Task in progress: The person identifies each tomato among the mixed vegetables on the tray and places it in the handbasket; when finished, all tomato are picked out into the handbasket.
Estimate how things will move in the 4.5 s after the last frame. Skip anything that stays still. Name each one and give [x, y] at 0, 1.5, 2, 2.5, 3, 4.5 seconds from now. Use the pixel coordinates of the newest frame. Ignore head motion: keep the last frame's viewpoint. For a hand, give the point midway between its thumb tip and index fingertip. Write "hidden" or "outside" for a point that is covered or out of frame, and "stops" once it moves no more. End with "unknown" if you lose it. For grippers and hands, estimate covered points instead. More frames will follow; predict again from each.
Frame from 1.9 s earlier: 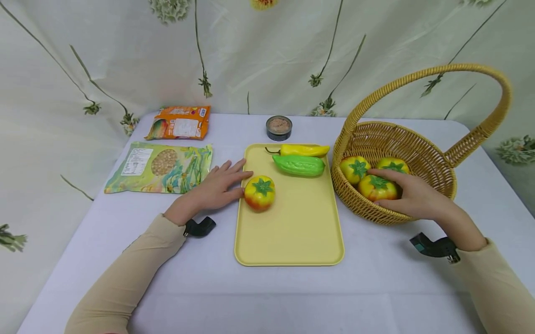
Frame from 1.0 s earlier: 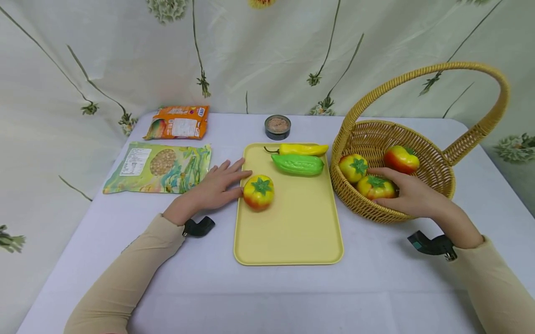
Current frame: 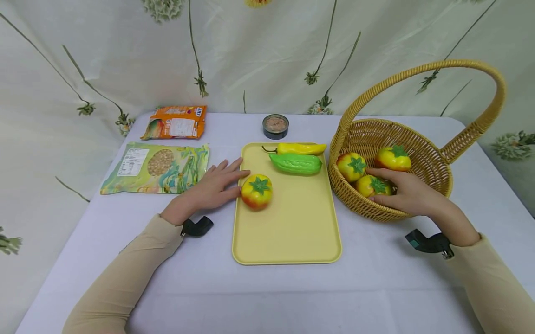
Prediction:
right hand: [356, 185] [356, 184] [360, 179] [342, 177] [292, 190] [238, 190]

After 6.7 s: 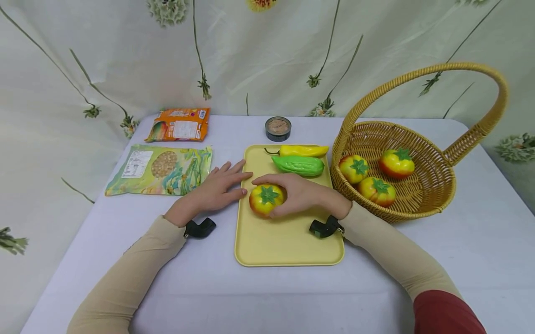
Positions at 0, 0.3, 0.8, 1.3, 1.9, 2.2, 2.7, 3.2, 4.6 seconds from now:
yellow-red tomato: [267, 199] [266, 200] [267, 200] [267, 201] [267, 198] [270, 195] [280, 193] [320, 187] [410, 174]
right hand: [250, 199] [249, 200] [249, 199] [247, 201] [249, 198] [251, 194] [262, 194] [300, 189] [390, 173]

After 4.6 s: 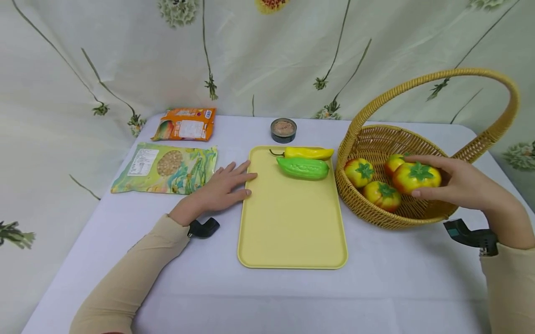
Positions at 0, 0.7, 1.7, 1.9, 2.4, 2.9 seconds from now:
yellow-red tomato: [416, 178] [418, 183] [407, 185] stops
right hand: [396, 177] [399, 182] [388, 184] stops

